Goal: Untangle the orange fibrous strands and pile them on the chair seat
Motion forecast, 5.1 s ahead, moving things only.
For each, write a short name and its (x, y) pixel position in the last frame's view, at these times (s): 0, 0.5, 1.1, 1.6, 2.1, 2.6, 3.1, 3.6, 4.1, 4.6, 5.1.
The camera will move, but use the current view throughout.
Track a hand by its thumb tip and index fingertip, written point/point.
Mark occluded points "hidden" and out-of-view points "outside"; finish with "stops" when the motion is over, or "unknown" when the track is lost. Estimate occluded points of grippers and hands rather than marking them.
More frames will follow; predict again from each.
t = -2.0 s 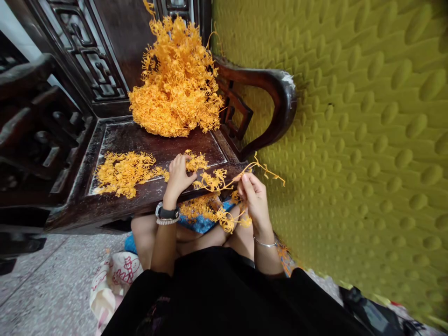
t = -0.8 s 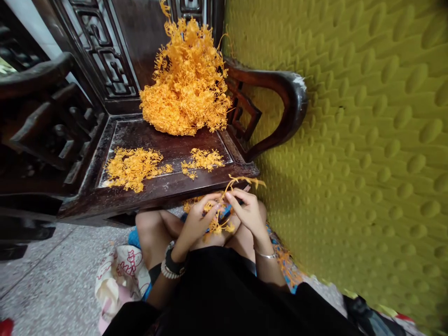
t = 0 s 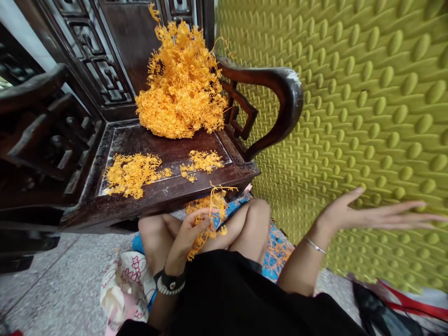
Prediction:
orange branching stem: (211, 213) (213, 209) (226, 207) (247, 198) (246, 185) (250, 190) (244, 208) (272, 189) (257, 195) (254, 198) (250, 202)
green textured foam mat: (350, 135) (362, 148) stops
small orange sprig: hidden hidden hidden hidden hidden hidden (220, 216) (167, 224) hidden hidden hidden
left hand: (213, 218)/(216, 213) (215, 209)/(218, 207) (212, 207)/(213, 219) (198, 219)/(205, 223) (185, 172)/(189, 169) (206, 168)/(194, 152) (235, 221)/(231, 223) (182, 220)/(185, 230) (193, 167)/(194, 163) (201, 168)/(201, 159) (232, 212)/(231, 213)
right hand: (349, 187)/(408, 194) (224, 197)/(212, 200) (224, 191)/(236, 207) (276, 171)/(269, 193) (262, 170)/(256, 192) (263, 173)/(258, 195) (240, 183)/(255, 199) (286, 170)/(289, 194) (267, 177)/(274, 196) (261, 177)/(270, 196) (253, 178)/(265, 196)

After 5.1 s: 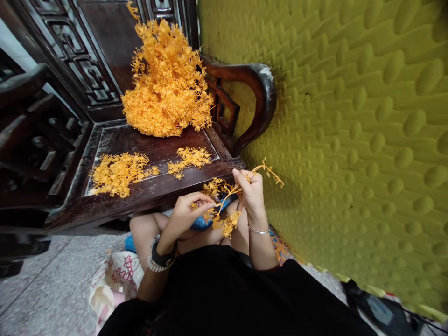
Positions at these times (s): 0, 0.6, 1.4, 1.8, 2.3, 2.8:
orange branching stem: (232, 193) (234, 197) (251, 178) (242, 184) (236, 191) (238, 188)
left hand: (214, 204)/(215, 205) (227, 213)/(220, 221) (185, 207)/(185, 219) (190, 163)/(190, 157) (218, 185)/(220, 187) (211, 211)/(209, 227)
right hand: (233, 170)/(246, 187) (231, 169)/(243, 186) (268, 151)/(271, 173) (254, 155)/(258, 176) (241, 156)/(250, 176) (263, 153)/(260, 177)

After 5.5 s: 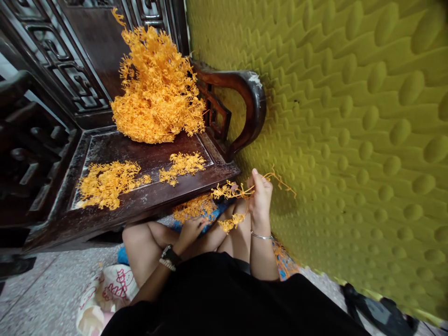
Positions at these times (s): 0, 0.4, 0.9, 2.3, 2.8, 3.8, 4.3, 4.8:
orange branching stem: (244, 192) (239, 194) (235, 192) (243, 198) (241, 204) (244, 210) (245, 212) (239, 194)
right hand: (254, 169)/(257, 189) (249, 169)/(252, 189) (245, 167)/(250, 187) (275, 161)/(270, 189) (252, 165)/(254, 194) (272, 166)/(268, 195) (276, 165)/(271, 192) (289, 167)/(278, 193)

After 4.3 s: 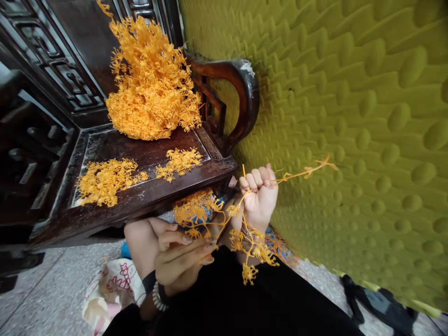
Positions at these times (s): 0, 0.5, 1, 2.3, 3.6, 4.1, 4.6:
orange branching stem: (239, 205) (234, 188) (239, 192) (237, 197) (241, 190) (235, 189) (261, 186)
right hand: (270, 158)/(266, 185) (285, 159)/(273, 186) (293, 159)/(275, 187) (288, 163)/(270, 195) (289, 159)/(272, 188) (287, 159)/(269, 184) (317, 164)/(295, 188)

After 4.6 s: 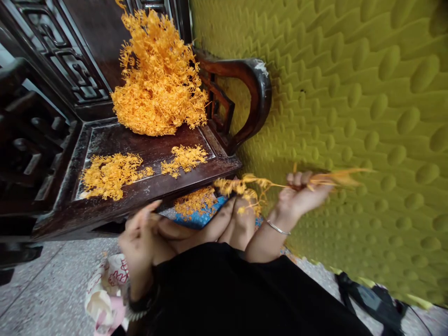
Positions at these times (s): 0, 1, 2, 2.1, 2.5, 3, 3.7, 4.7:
orange branching stem: (267, 185) (248, 186) (243, 185) (242, 184) (242, 187) (285, 199) (248, 181) (258, 191)
small orange sprig: hidden hidden hidden hidden (194, 190) (122, 195) hidden hidden
left hand: (158, 215)/(164, 205) (183, 162)/(184, 156) (200, 197)/(209, 188) (203, 193)/(203, 183) (201, 186)/(204, 187) (133, 186)/(137, 182) (192, 159)/(184, 146) (221, 233)/(214, 249)
right hand: (325, 165)/(302, 188) (303, 159)/(283, 182) (291, 160)/(275, 180) (291, 159)/(275, 180) (289, 160)/(273, 181) (364, 173)/(328, 204) (294, 158)/(282, 179) (306, 159)/(286, 181)

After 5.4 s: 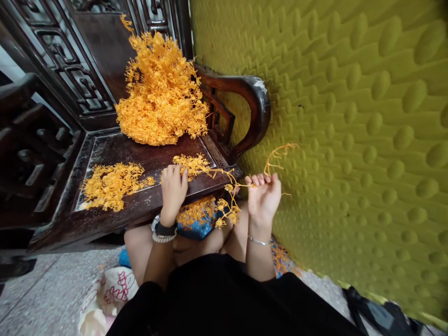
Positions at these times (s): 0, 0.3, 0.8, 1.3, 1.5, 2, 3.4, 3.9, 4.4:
orange branching stem: (237, 185) (234, 180) (223, 187) (229, 197) (229, 197) (229, 197) (243, 178) (236, 178) (230, 190)
left hand: (185, 171)/(186, 169) (190, 168)/(181, 153) (216, 189)/(218, 195) (208, 221)/(208, 237) (207, 225)/(205, 245) (198, 226)/(196, 255) (187, 166)/(184, 165) (227, 207)/(228, 206) (219, 206)/(218, 209)
right hand: (277, 170)/(269, 183) (265, 171)/(264, 180) (251, 159)/(250, 173) (262, 157)/(256, 173) (263, 156)/(256, 173) (263, 157)/(256, 173) (291, 158)/(279, 170) (277, 163)/(262, 164) (232, 199)/(220, 199)

